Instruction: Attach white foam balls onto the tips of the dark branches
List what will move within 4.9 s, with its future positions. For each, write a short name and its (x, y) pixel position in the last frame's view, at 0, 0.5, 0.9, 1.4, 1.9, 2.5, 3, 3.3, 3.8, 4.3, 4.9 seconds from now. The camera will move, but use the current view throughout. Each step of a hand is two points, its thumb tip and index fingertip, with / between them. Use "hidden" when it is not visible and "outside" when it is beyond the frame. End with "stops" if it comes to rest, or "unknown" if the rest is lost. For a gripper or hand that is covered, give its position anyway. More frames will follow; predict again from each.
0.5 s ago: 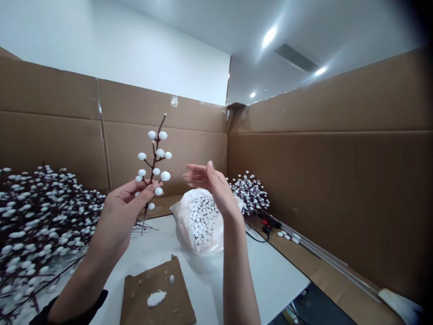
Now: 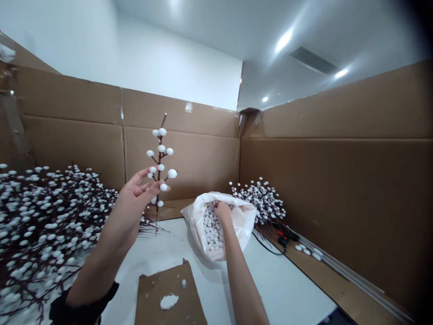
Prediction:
dark branch with white foam balls: (159, 172) (159, 186) (169, 196) (180, 201) (160, 203) (164, 201) (168, 202) (168, 205) (163, 210) (162, 212) (162, 213)
white foam ball: hidden hidden hidden hidden hidden (193, 180) (188, 175) (189, 179) (182, 183) stops
left hand: (167, 181)/(160, 170) (163, 179)/(168, 174) (174, 192)/(184, 200) (168, 187)/(174, 188) (165, 183)/(162, 189) (170, 186)/(168, 188) (171, 186)/(170, 191) (174, 191)/(171, 194) (171, 194)/(171, 196) stops

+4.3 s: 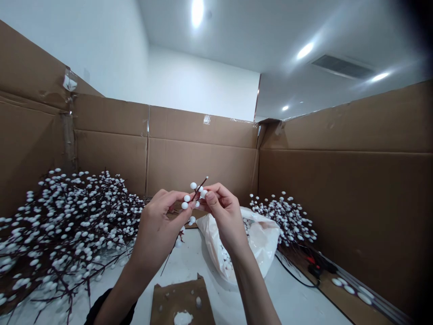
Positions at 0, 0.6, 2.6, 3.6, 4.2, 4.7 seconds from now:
dark branch with white foam balls: (184, 219) (184, 221) (195, 224) (184, 224) (181, 232) (182, 232)
white foam ball: hidden hidden hidden (218, 188) (208, 189) (207, 191)
left hand: (193, 203)/(194, 203) (194, 202)/(195, 204) (198, 203)/(192, 190) (195, 194)/(194, 195) (200, 201)/(200, 204) (196, 200)/(199, 203)
right hand: (207, 189)/(200, 195) (204, 191)/(198, 195) (237, 222)/(239, 220) (218, 185)/(217, 186) (213, 185)/(208, 193) (210, 188)/(208, 197)

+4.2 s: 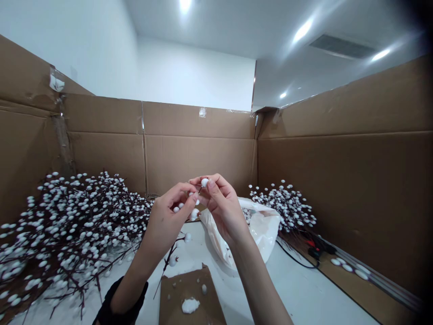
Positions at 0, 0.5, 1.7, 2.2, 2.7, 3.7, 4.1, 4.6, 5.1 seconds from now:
dark branch with white foam balls: (180, 226) (181, 226) (178, 228) (180, 228) (180, 229) (184, 227) (197, 235) (186, 233) (186, 233)
left hand: (197, 194)/(198, 197) (193, 193)/(197, 196) (190, 198)/(196, 201) (193, 194)/(198, 200) (192, 194)/(198, 200) (193, 194)/(198, 199) (200, 194)/(207, 200) (196, 196)/(204, 203) (196, 196)/(204, 203)
right hand: (209, 178)/(205, 186) (206, 181)/(204, 190) (204, 182)/(201, 193) (204, 183)/(201, 191) (204, 184)/(202, 195) (205, 184)/(204, 193) (208, 181)/(205, 188) (203, 183)/(201, 192) (202, 184)/(200, 191)

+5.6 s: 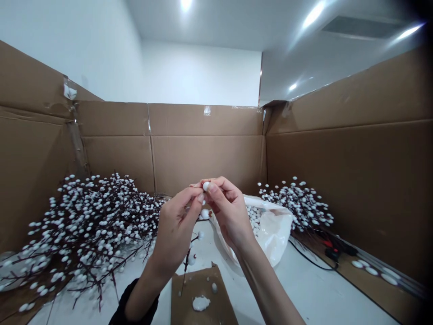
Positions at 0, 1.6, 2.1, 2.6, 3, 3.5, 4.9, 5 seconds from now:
dark branch with white foam balls: (193, 235) hidden (319, 126) (305, 205) (305, 212) (304, 217) hidden hidden
right hand: (208, 184)/(207, 190) (195, 181)/(193, 198) (306, 176)/(304, 177) (309, 233)/(312, 235) (312, 236)/(310, 235) (311, 242)/(316, 248) (238, 221)/(223, 242) (236, 224)/(223, 244)

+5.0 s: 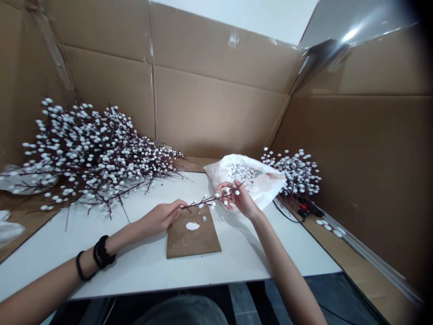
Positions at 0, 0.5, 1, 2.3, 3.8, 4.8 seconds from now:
dark branch with small white buds: (208, 200) (209, 214) (211, 222) (200, 209) (193, 218) (193, 218)
left hand: (179, 209)/(187, 208) (182, 219)/(190, 218) (181, 221)/(190, 220) (167, 199)/(176, 201) (168, 204)/(173, 210) (168, 202)/(173, 208)
right hand: (235, 178)/(218, 192) (230, 204)/(226, 206) (229, 211)/(224, 211) (221, 223)/(208, 211) (197, 221)/(201, 227) (198, 218)/(201, 225)

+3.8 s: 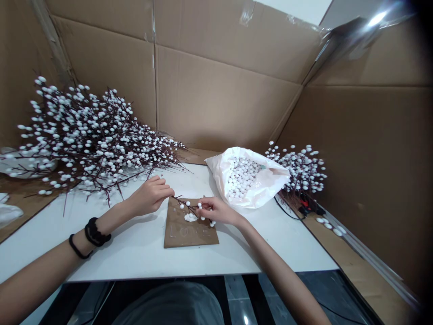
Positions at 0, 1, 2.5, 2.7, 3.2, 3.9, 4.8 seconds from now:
dark branch with small white buds: (192, 208) (192, 207) (182, 199) (182, 199) (182, 199) (176, 187) (171, 179)
left hand: (166, 192)/(172, 198) (166, 191)/(172, 196) (156, 180)/(160, 185) (156, 180)/(160, 185) (154, 179)/(159, 184) (142, 170)/(151, 172) (136, 165)/(144, 167)
right hand: (195, 211)/(200, 216) (197, 207)/(200, 215) (201, 210)/(194, 210) (201, 211)/(194, 211) (201, 210)/(193, 209) (201, 206)/(188, 195) (258, 170)/(246, 160)

